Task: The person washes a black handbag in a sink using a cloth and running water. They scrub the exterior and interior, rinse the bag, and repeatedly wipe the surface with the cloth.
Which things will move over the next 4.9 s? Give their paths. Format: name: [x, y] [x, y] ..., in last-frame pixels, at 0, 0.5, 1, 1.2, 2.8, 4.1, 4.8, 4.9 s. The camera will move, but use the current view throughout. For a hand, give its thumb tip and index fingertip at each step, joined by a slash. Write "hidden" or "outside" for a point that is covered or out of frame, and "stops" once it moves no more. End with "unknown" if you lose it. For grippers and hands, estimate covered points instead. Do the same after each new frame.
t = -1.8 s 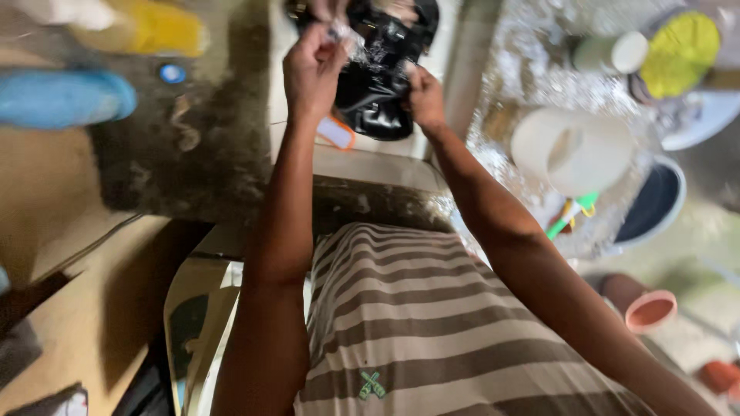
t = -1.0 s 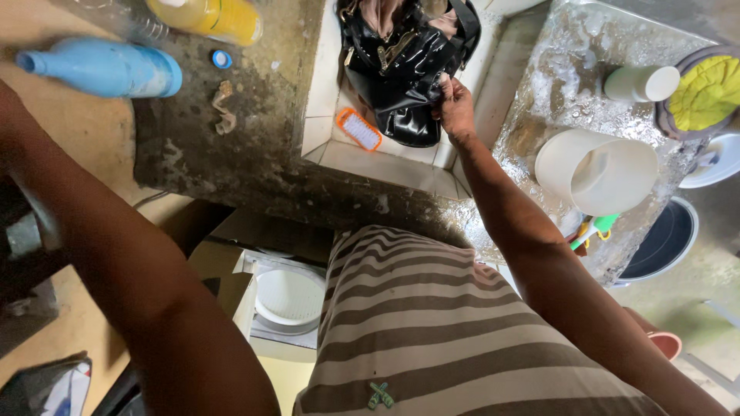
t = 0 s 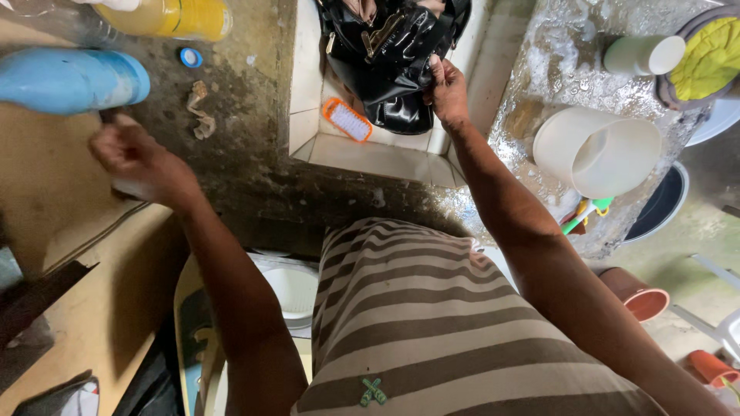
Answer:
black glossy handbag: [387, 58] [389, 60] [387, 63] [396, 58] [413, 55] [397, 40] [416, 44] [439, 73]
twisted beige scrap: [199, 110] [210, 112] [284, 89] [184, 127] hidden hidden hidden hidden
left hand: [120, 124]/[127, 130] [215, 118]/[213, 115] [271, 104]/[256, 114] [181, 127]/[164, 151] [398, 2]/outside [403, 13]/outside [413, 100]/[412, 75] [388, 129]/[387, 113]

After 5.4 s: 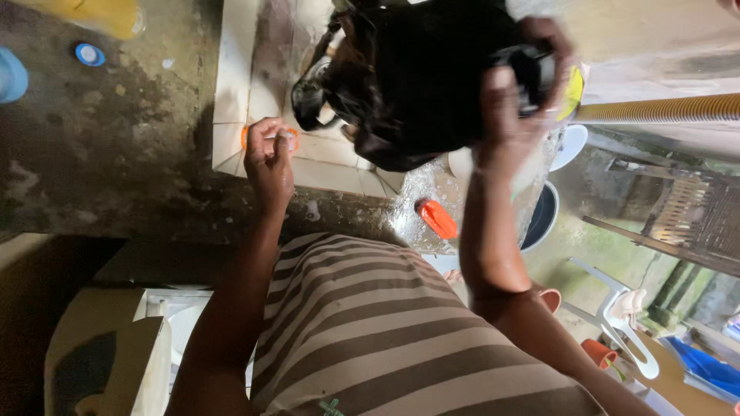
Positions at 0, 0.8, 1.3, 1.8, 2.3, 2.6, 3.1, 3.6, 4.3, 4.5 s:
black glossy handbag: [416, 81] [331, 67] [329, 60] [365, 103] [344, 99] [333, 78] [344, 84] [359, 83] [332, 72] [350, 74]
left hand: [285, 133]/[281, 124] [325, 36]/[306, 8] [304, 65]/[288, 44] [293, 51]/[337, 50] [302, 22]/[320, 18] [315, 46]/[301, 19] [317, 55]/[313, 30] [348, 18]/outside [367, 66]/[325, 49] [364, 49]/[353, 52]
right hand: [487, 71]/[524, 37] [327, 25]/outside [351, 14]/[368, 17] [408, 205]/[437, 188] [382, 39]/[386, 26] [323, 25]/outside [382, 26]/[411, 6] [332, 84]/[351, 59] [346, 13]/[345, 15] outside/[375, 7]

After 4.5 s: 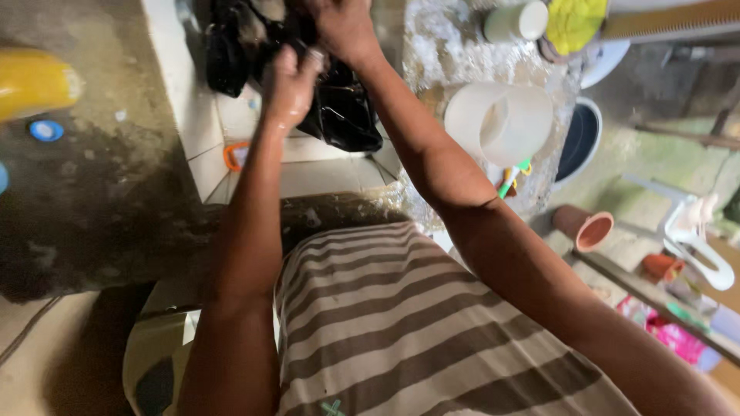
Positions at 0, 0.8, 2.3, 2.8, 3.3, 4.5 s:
black glossy handbag: [312, 79] [293, 60] [330, 99] [318, 102] [326, 101] [310, 110]
left hand: [318, 48]/[309, 52] [295, 38]/[274, 20] unknown
right hand: outside [297, 53]/[294, 29] [343, 148]/[357, 165] [312, 92]/[336, 61] [329, 158]/[332, 149] [319, 60]/[310, 45]

